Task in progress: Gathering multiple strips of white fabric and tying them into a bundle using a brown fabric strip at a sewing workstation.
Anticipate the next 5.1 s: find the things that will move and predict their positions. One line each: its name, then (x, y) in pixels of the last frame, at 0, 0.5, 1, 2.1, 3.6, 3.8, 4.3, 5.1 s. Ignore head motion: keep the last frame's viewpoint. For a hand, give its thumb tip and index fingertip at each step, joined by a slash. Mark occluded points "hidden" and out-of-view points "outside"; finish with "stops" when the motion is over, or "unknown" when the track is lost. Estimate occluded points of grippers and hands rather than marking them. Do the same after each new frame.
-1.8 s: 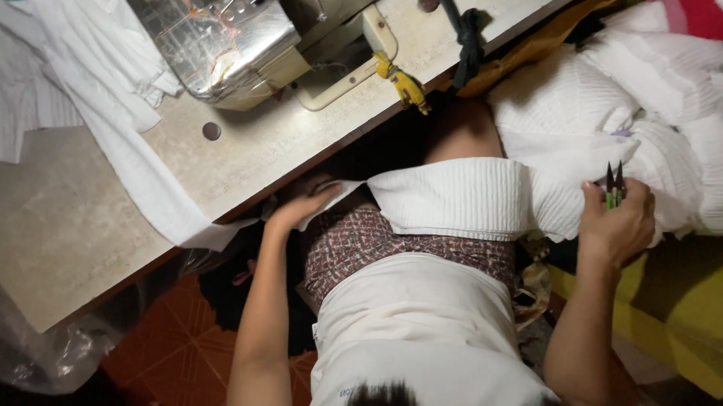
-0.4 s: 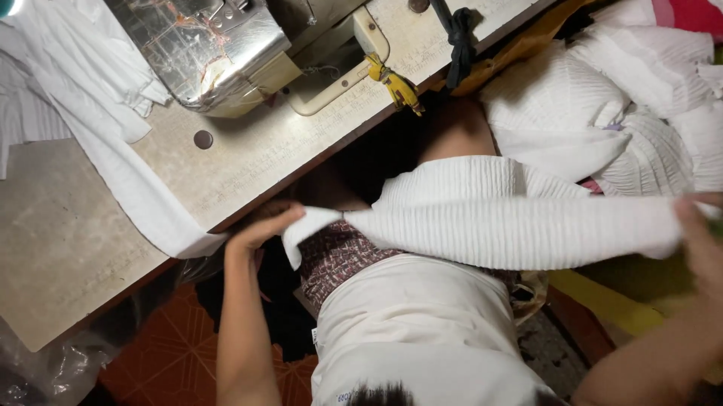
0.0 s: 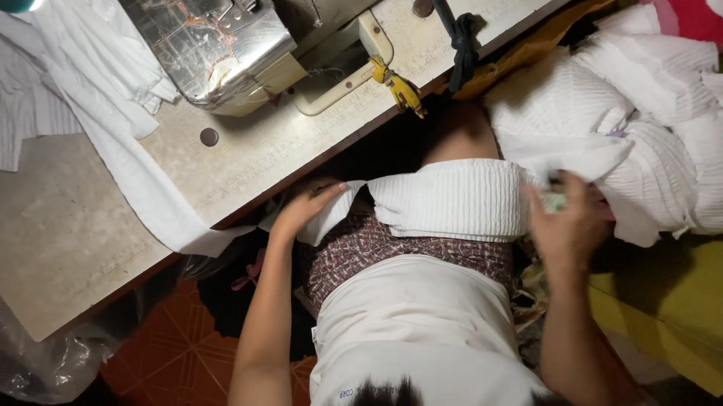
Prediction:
green-handled thread snips: (554, 194) (384, 190) (567, 231) (387, 189) (537, 198) (389, 196) (417, 223) (626, 207)
white ribbed fabric strip: (316, 223) (328, 231) (422, 235) (476, 198) hidden hidden hidden hidden
white ribbed fabric strip: (127, 167) (127, 167) (127, 167) (270, 216) (466, 199) (471, 196) (470, 191) hidden
white ribbed fabric strip: hidden hidden hidden hidden (201, 191) (200, 193) (238, 189) (484, 202)
left hand: (343, 187)/(345, 187) (351, 191)/(352, 197) (365, 245)/(364, 236) (361, 187)/(360, 189) (347, 207)/(345, 180) (344, 197)/(341, 193) (386, 229)/(385, 225) (347, 173)/(352, 170)
right hand: (528, 188)/(553, 181) (383, 197)/(400, 197) (526, 228)/(535, 205) (382, 198)/(397, 193) (507, 193)/(533, 181) (389, 204)/(392, 187) (390, 241)/(403, 216) (613, 200)/(623, 206)

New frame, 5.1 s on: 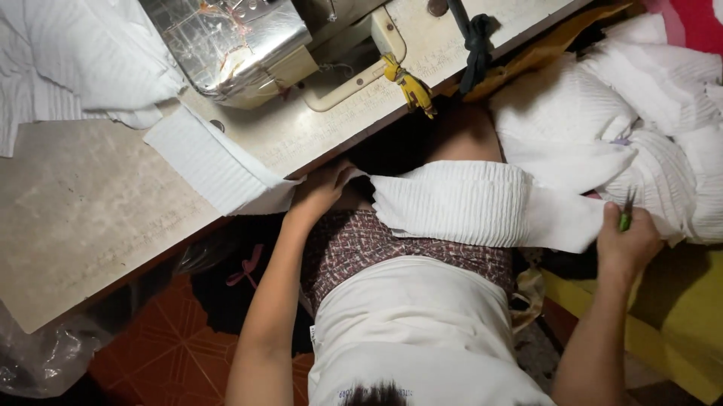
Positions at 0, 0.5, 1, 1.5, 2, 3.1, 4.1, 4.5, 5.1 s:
green-handled thread snips: (626, 213) (400, 199) (411, 207) (708, 235) (557, 200) hidden (380, 188) (388, 194) (378, 186)
white ribbed fabric strip: (486, 204) (483, 203) (478, 191) (478, 191) hidden hidden hidden hidden hidden
white ribbed fabric strip: (232, 180) (239, 187) (252, 193) (515, 235) (467, 195) (467, 195) hidden hidden hidden
white ribbed fabric strip: hidden hidden hidden (176, 183) (220, 218) (513, 239) (480, 199) stops
white ribbed fabric strip: hidden hidden hidden hidden hidden (164, 170) (221, 208) stops
left hand: (351, 172)/(356, 169) (356, 183)/(353, 187) (385, 211)/(377, 214) (335, 220)/(324, 226) (361, 184)/(360, 185) (329, 221)/(324, 222) (358, 184)/(351, 191) (355, 185)/(348, 191) (358, 190)/(353, 196)
right hand: (613, 206)/(622, 212) (389, 206)/(406, 195) (386, 230)/(395, 187) (677, 213)/(683, 223) (530, 192)/(556, 183) (708, 252)/(691, 268) (376, 196)/(392, 191) (382, 203)/(400, 198) (377, 200)/(391, 194)

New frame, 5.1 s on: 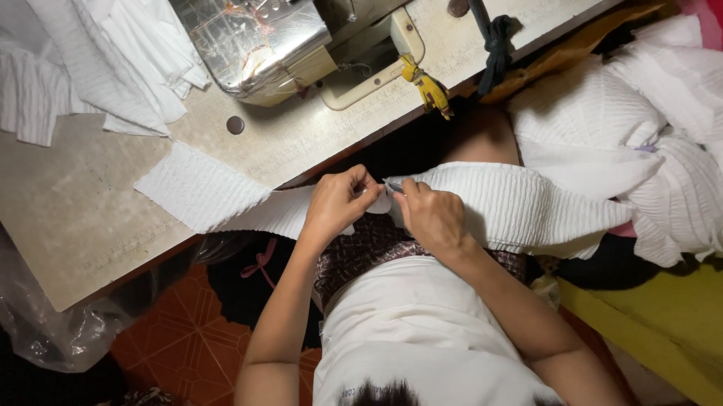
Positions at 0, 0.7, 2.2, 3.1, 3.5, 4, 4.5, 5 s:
green-handled thread snips: (396, 187) hidden (446, 233) (644, 226) (404, 201) (457, 250) (532, 239) (615, 226)
white ribbed fabric strip: (246, 203) (534, 254) (501, 205) hidden hidden hidden hidden hidden
white ribbed fabric strip: hidden (237, 146) (285, 191) (491, 210) (501, 210) (501, 202) (501, 202) hidden
white ribbed fabric strip: hidden hidden hidden (252, 151) (255, 160) (304, 183) (555, 255) (495, 211)
white ribbed fabric strip: hidden hidden hidden hidden hidden hidden (228, 199) (258, 209)
left hand: (377, 190)/(372, 196) (365, 223)/(368, 212) (419, 242)/(414, 231) (361, 199)/(362, 180) (364, 207)/(361, 210) (419, 258)/(429, 233) (362, 228)/(361, 227) (372, 180)/(376, 180)
right hand: (396, 201)/(409, 196) (714, 246)/(713, 263) (421, 248)/(426, 230) (605, 214)/(655, 211) (398, 212)/(415, 207) (436, 261)/(435, 236) (719, 248)/(694, 260) (591, 217)/(624, 213)

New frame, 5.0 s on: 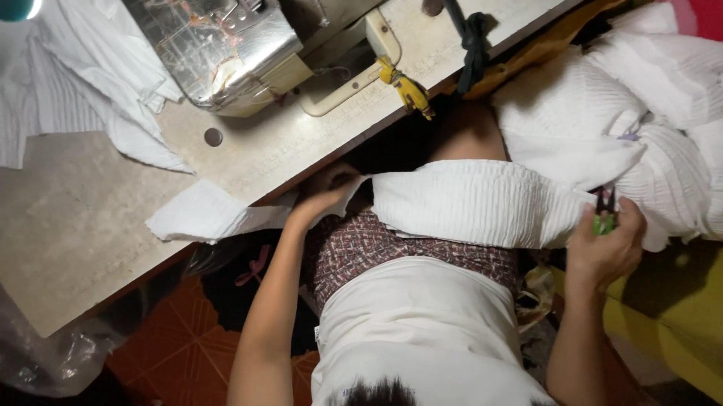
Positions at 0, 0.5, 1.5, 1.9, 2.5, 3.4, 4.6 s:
green-handled thread snips: (604, 213) (393, 193) (475, 223) (525, 218) (592, 211) (430, 225) (397, 199)
white ribbed fabric strip: (486, 203) (492, 203) (497, 194) (497, 194) hidden hidden hidden
white ribbed fabric strip: (243, 217) (247, 221) (304, 211) (541, 242) (480, 204) (486, 195) hidden
white ribbed fabric strip: hidden hidden hidden (201, 218) (251, 235) (264, 234) (484, 201)
white ribbed fabric strip: hidden hidden hidden hidden (66, 176) (66, 176) (218, 205)
left hand: (360, 179)/(364, 179) (372, 196)/(368, 195) (412, 231)/(410, 184) (333, 234)/(325, 234) (361, 175)/(358, 188) (404, 240)/(426, 221) (349, 196)/(350, 194)
right hand: (581, 205)/(613, 199) (387, 203)/(407, 200) (440, 229)/(441, 226) (708, 298)/(702, 287) (576, 199)/(613, 190) (397, 249)/(399, 217) (393, 209)/(405, 195)

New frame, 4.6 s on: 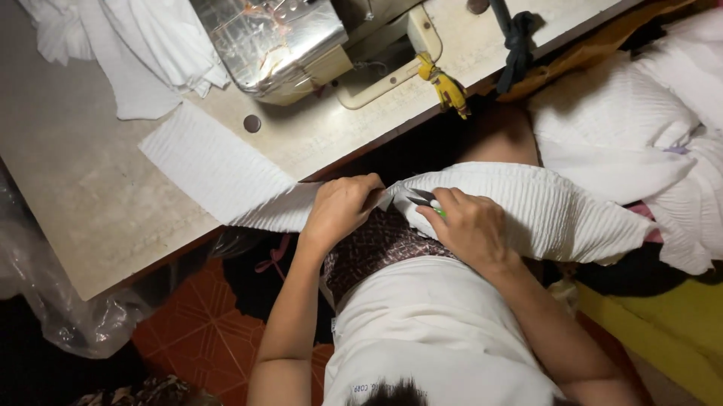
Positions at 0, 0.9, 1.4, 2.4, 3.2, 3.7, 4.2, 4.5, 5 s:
green-handled thread snips: (427, 201) (589, 221) (674, 232) (426, 195) (486, 226) outside (514, 217) (418, 192) (440, 208)
white ribbed fabric strip: (254, 194) (536, 258) (522, 216) (522, 209) (526, 204) hidden hidden hidden hidden
white ribbed fabric strip: hidden hidden (305, 192) (314, 194) (351, 192) (546, 222) (527, 202) (523, 210) (522, 199)
white ribbed fabric strip: hidden hidden hidden (215, 151) (215, 151) (260, 182) (267, 187) (263, 194) (278, 194)
left hand: (379, 194)/(380, 192) (375, 235)/(369, 229) (401, 184)/(401, 176) (394, 176)/(387, 183) (438, 240)/(428, 225) (413, 182)/(409, 185) (388, 190)/(380, 199) (388, 192)/(381, 201) (405, 213)/(396, 216)
right hand: (422, 210)/(435, 197) (698, 284)/(709, 273) (653, 224)/(680, 231) (418, 204)/(438, 199) (463, 234)/(469, 229) (706, 231)/(706, 230) (501, 209)/(519, 199) (412, 199)/(434, 195) (410, 232)/(428, 188)

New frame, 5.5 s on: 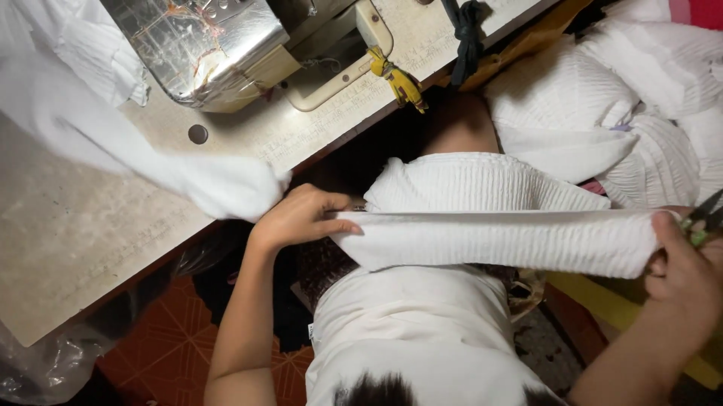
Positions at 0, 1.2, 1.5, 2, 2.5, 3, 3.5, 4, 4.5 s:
green-handled thread snips: (698, 221) (394, 183) (428, 229) (496, 211) (566, 193) (405, 184) (563, 188) (679, 218) (620, 215)
white ribbed fabric strip: (503, 240) (486, 206) (480, 191) (480, 191) hidden hidden hidden hidden hidden
white ribbed fabric strip: (209, 184) (220, 221) (245, 226) (526, 236) (469, 199) (492, 197) (452, 170) hidden hidden
white ribbed fabric strip: hidden (60, 121) (60, 121) (162, 209) (228, 224) (233, 222) (403, 211) (512, 212) (494, 204)
white ribbed fabric strip: hidden hidden hidden hidden (55, 125) (55, 125) (152, 167) (221, 197) (240, 200)
left hand: (361, 229)/(335, 221) (350, 197)/(346, 203) (390, 233)/(389, 234) (340, 213)/(337, 218) (368, 171)/(367, 177) (359, 165)/(349, 178) (393, 213)/(379, 207) (355, 178)/(357, 182) (348, 173)/(344, 182)
right hand: (654, 215)/(661, 216) (386, 192)/(403, 188) (398, 242)/(400, 216) (690, 224)/(685, 230) (538, 184)/(558, 168) (394, 192)/(407, 186) (540, 178)/(557, 177) (665, 210)/(675, 213) (609, 208)/(623, 213)

